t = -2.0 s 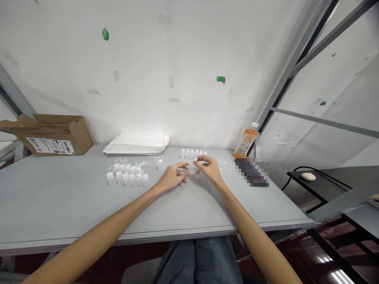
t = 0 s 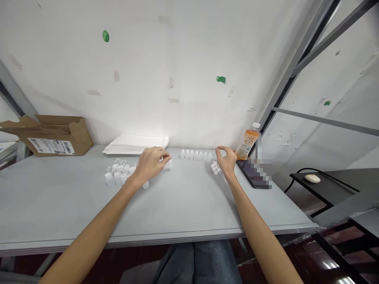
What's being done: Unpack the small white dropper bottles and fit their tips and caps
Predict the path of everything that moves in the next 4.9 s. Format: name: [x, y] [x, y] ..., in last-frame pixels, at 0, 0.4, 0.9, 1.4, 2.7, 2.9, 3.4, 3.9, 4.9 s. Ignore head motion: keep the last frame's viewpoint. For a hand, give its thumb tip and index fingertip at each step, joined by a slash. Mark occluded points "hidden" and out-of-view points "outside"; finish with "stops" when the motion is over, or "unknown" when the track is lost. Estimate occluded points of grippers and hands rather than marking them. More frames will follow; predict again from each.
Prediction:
small white dropper bottle: [168, 163] [186, 177] [189, 174] [187, 173] [185, 171] [186, 171] [192, 170] [187, 167] [185, 167]
white bottle cap with strap: [165, 159] [183, 171] [192, 170] [191, 172] [190, 171] [191, 171] [197, 166] [191, 163] [188, 163]
left hand: [169, 157]/[169, 161] [187, 170]/[187, 173] [187, 179]/[188, 176] [183, 173]/[186, 169] [186, 176]/[187, 170] [187, 176]/[187, 169] [189, 171]/[188, 168] [186, 168]/[185, 165] [187, 169]/[187, 168]
right hand: [217, 150]/[215, 149] [207, 152]/[205, 157] [195, 167]/[194, 167] [191, 176]/[190, 173] [193, 173]/[190, 171] [193, 173]/[191, 171] [200, 167]/[199, 168] [193, 162]/[196, 170] [188, 161]/[194, 170]

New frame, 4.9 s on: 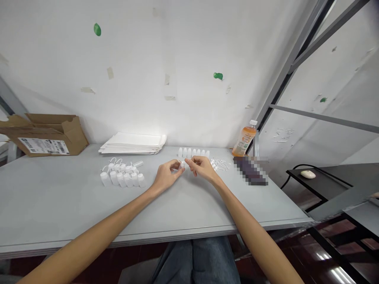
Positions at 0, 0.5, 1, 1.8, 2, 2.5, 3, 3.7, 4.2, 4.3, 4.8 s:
white bottle cap with strap: [186, 162] [187, 164] [187, 165] [190, 165] [189, 165] [191, 162] [223, 159] [217, 170] [216, 171] [215, 171] hidden
left hand: [185, 167]/[184, 166] [186, 167]/[186, 164] [186, 164]/[185, 172] [184, 162]/[182, 175] [187, 167]/[185, 166] [184, 159]/[181, 172] [182, 156]/[180, 169] [186, 161]/[180, 170] [188, 165]/[184, 173] [189, 165]/[184, 173] [185, 162]/[182, 170]
right hand: [185, 159]/[192, 168] [184, 161]/[191, 170] [186, 164]/[190, 168] [188, 163]/[193, 168] [188, 162]/[196, 168] [190, 163]/[192, 166] [220, 150]/[224, 158] [217, 173]/[220, 174] [215, 173]/[222, 174] [215, 170]/[224, 173] [183, 162]/[185, 165]

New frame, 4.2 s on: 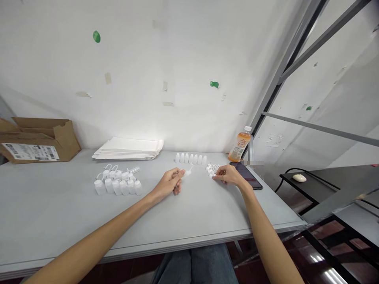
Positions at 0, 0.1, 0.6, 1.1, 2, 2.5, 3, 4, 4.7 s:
small white dropper bottle: [187, 174] [186, 174] [178, 169] [182, 171] [184, 172] [182, 170] [181, 169] [186, 171] [184, 171]
small dropper tip: [191, 170] [191, 169] [183, 168] [186, 172] [186, 167] [187, 165] [220, 152] [218, 166] [219, 160]
right hand: [212, 178]/[219, 179] [212, 176]/[221, 178] [181, 168]/[183, 171] [184, 174]/[184, 174] [189, 167]/[188, 170] [190, 165]/[188, 168] [220, 153]/[218, 155] [220, 166]/[219, 166] [219, 159]/[218, 161]

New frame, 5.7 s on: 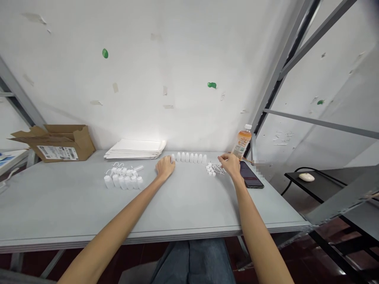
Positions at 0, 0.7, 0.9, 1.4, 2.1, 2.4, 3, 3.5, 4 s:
small white dropper bottle: [140, 183] [140, 183] [140, 183] [140, 183] [175, 168] [185, 171] stops
white bottle cap with strap: [140, 178] [140, 178] [140, 178] [140, 178] [173, 163] [184, 168] [183, 167] [183, 167] [187, 166]
left hand: [173, 162]/[172, 162] [173, 162]/[172, 157] [171, 163]/[170, 155] [147, 167]/[150, 163] [169, 162]/[170, 163] [184, 166]/[183, 168] [182, 164]/[179, 166] [180, 160]/[177, 163] [183, 169]/[183, 171]
right hand: [220, 157]/[218, 160] [220, 158]/[218, 160] [219, 158]/[218, 161] [217, 159]/[217, 162] [213, 157]/[212, 161] [188, 167]/[189, 170] [182, 168]/[182, 175] [182, 169]/[183, 175] [185, 168]/[186, 172]

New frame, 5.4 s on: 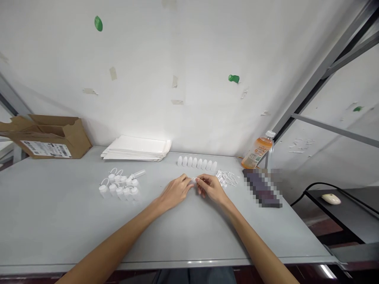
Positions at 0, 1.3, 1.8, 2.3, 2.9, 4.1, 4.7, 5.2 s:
white bottle cap with strap: [195, 181] [197, 181] [198, 182] [203, 177] [226, 175] hidden hidden hidden
left hand: [192, 183]/[190, 188] [195, 184]/[194, 189] [195, 183]/[193, 190] [194, 181]/[189, 190] [197, 183]/[191, 189] [196, 185]/[193, 189] [194, 183]/[191, 163] [198, 177]/[196, 182]
right hand: [195, 178]/[195, 184] [196, 181]/[196, 181] [197, 182]/[196, 181] [201, 178]/[201, 176] [227, 173]/[227, 174] [208, 178]/[206, 178] [196, 177]/[195, 181] [202, 170]/[200, 175]

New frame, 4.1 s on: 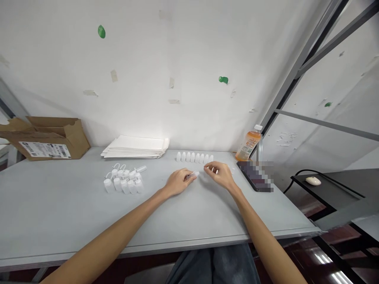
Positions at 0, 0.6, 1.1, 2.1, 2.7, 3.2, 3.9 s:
small white dropper bottle: [195, 174] [192, 173] [194, 169] [192, 169] [187, 170] [188, 170] [175, 163]
small dropper tip: [200, 173] [196, 171] [199, 166] [235, 159] [227, 164] [229, 162] hidden
left hand: [195, 176]/[193, 181] [193, 175]/[189, 157] [197, 168]/[195, 174] [194, 172]/[191, 172] [188, 174]/[186, 173] [188, 174]/[186, 173] [175, 165]/[172, 167]
right hand: [206, 169]/[204, 170] [195, 168]/[194, 173] [200, 161]/[199, 167] [235, 158]/[233, 161] [227, 163]/[227, 166] [230, 162]/[229, 164] [232, 162]/[230, 162]

